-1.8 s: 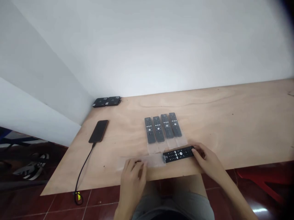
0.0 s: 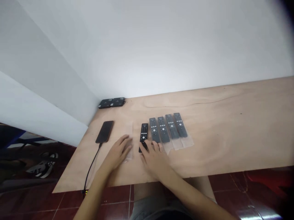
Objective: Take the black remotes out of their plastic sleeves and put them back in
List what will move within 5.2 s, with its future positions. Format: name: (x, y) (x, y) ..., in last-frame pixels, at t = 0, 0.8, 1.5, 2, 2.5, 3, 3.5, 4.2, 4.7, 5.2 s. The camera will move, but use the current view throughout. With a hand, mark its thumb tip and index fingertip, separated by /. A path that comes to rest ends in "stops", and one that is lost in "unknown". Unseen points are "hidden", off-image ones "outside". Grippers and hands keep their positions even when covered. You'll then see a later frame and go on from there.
black remote control: (154, 131) (154, 131) (160, 145) (170, 153) (173, 163) (161, 161) (161, 163) (161, 163) (160, 164) (171, 162)
clear plastic sleeve: (155, 134) (155, 134) (161, 148) (174, 155) (178, 163) (168, 159) (167, 161) (166, 162) (165, 163) (164, 163)
left hand: (130, 145)/(133, 139) (125, 141)/(128, 135) (147, 147)/(150, 142) (149, 148)/(151, 143) (172, 172)/(176, 157) (159, 166)/(160, 155) (157, 168)/(159, 159) (158, 169)/(160, 160) (158, 169)/(161, 161) (154, 170)/(156, 162)
right hand: (142, 155)/(139, 144) (146, 152)/(145, 139) (161, 162)/(159, 162) (181, 165)/(176, 158) (186, 166)/(179, 150) (185, 154)/(184, 155) (181, 156)/(176, 158) (175, 157)/(174, 162) (172, 160)/(171, 162) (185, 157)/(185, 158)

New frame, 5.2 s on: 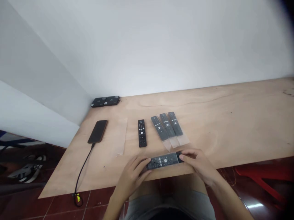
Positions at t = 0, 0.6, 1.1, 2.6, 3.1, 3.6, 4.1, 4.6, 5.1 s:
black remote control: (166, 160) (180, 151) (166, 148) (153, 131) stops
clear plastic sleeve: (158, 162) (139, 165) (142, 170) (147, 160) (145, 160) (118, 135) (120, 138) (124, 136) (125, 136)
left hand: (149, 169)/(151, 161) (131, 174)/(134, 170) (130, 176)/(138, 172) (133, 153)/(132, 149) (129, 145)/(126, 145) (125, 116)/(124, 113) (126, 126)/(126, 121) (135, 133)/(133, 124) (157, 146)/(156, 134)
right hand: (180, 155)/(180, 156) (193, 150)/(190, 147) (174, 160)/(173, 151) (161, 172)/(155, 171) (160, 174)/(155, 172) (159, 170)/(156, 170) (159, 170)/(156, 170) (162, 167)/(157, 167) (165, 142)/(159, 132)

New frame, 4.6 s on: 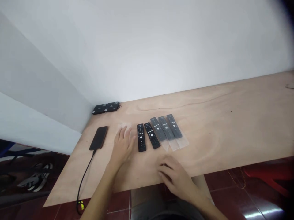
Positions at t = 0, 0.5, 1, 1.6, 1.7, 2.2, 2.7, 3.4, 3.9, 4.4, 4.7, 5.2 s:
black remote control: (158, 129) (158, 129) (162, 130) (162, 132) (163, 135) (178, 153) (176, 166) (156, 165) stops
black remote control: (166, 128) (166, 128) (171, 127) (172, 131) stops
clear plastic sleeve: (160, 134) (160, 133) (164, 133) (163, 136) (164, 139) (181, 155) (179, 166) (161, 162) stops
clear plastic sleeve: (169, 133) (169, 133) (172, 131) (175, 135) stops
left hand: (135, 138)/(133, 129) (157, 150)/(156, 137) (155, 149)/(155, 138) (154, 151)/(156, 139) (155, 151)/(157, 139) (160, 155)/(162, 145) (175, 175)/(175, 162) (152, 169)/(154, 161) (150, 170)/(153, 162) stops
right hand: (162, 172)/(157, 171) (165, 145)/(159, 136) (169, 148)/(164, 137) (164, 153)/(161, 142) (166, 153)/(164, 145) (190, 167)/(186, 164) (191, 172)/(179, 165) (180, 158)/(178, 156) (176, 155)/(175, 157) (172, 158)/(171, 157) (174, 155)/(176, 163) (172, 157)/(173, 162)

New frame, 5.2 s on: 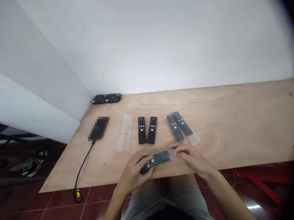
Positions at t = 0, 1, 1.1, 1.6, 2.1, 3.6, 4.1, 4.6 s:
black remote control: (156, 160) (158, 160) (161, 157) (184, 149) (179, 148) (163, 126) stops
clear plastic sleeve: (160, 158) (159, 159) (156, 159) (146, 159) (147, 159) (147, 163) (146, 163) (148, 163)
left hand: (150, 166)/(154, 158) (147, 166)/(152, 159) (146, 166)/(150, 159) (137, 166)/(141, 160) (134, 166)/(139, 160) (135, 169)/(140, 163) (136, 166)/(142, 161) (130, 169)/(135, 161)
right hand: (174, 153)/(174, 157) (170, 154)/(172, 155) (174, 151)/(176, 152) (199, 147)/(196, 145) (190, 155)/(190, 152) (155, 143)/(152, 140) (155, 167)/(150, 168) (171, 167)/(165, 168)

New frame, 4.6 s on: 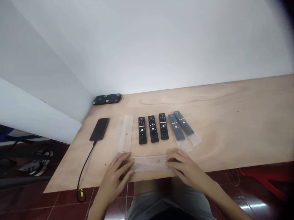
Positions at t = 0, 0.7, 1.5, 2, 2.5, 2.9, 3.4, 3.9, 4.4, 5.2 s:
black remote control: (176, 127) (176, 127) (176, 127) (176, 127) (176, 127) (176, 127) (176, 127) (176, 127) (178, 131) (170, 162)
clear plastic sleeve: (149, 163) (152, 161) (114, 134) (114, 134) (115, 135) (117, 135) (120, 136) (122, 135) stops
clear plastic sleeve: (179, 133) (179, 133) (179, 133) (179, 133) (179, 133) (179, 133) (179, 133) (179, 133) (181, 136) (175, 161)
left hand: (131, 169)/(136, 162) (139, 165)/(134, 159) (117, 117)/(112, 114) (120, 119)/(115, 114) (118, 120)/(115, 118) (121, 121)/(119, 118) (131, 130)/(127, 120) (135, 131)/(136, 121) (166, 154)/(170, 146) (164, 168)/(167, 156)
right hand: (172, 167)/(166, 169) (176, 168)/(170, 169) (174, 166)/(168, 160) (173, 166)/(168, 159) (173, 165)/(168, 160) (173, 165)/(168, 160) (173, 165)/(169, 161) (177, 162)/(172, 160) (182, 145)/(175, 141) (184, 166)/(176, 153)

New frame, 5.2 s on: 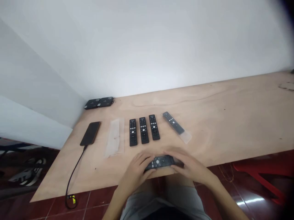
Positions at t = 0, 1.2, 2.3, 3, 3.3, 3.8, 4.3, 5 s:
black remote control: (159, 162) (148, 159) (149, 162) (152, 163) (151, 162) (154, 163) (188, 153) (175, 139)
clear plastic sleeve: (164, 161) (154, 157) (153, 160) (155, 162) (155, 161) (158, 162) (149, 160) (145, 159)
left hand: (154, 169)/(157, 157) (143, 166)/(145, 155) (143, 169)/(146, 158) (145, 170)/(147, 158) (144, 169)/(146, 157) (145, 170)/(147, 158) (134, 168)/(137, 159) (134, 167)/(136, 158)
right hand: (173, 165)/(165, 153) (171, 152)/(169, 154) (161, 157)/(164, 158) (164, 160)/(166, 161) (163, 159)/(163, 158) (167, 160)/(170, 161) (202, 147)/(203, 145) (182, 147)/(183, 143)

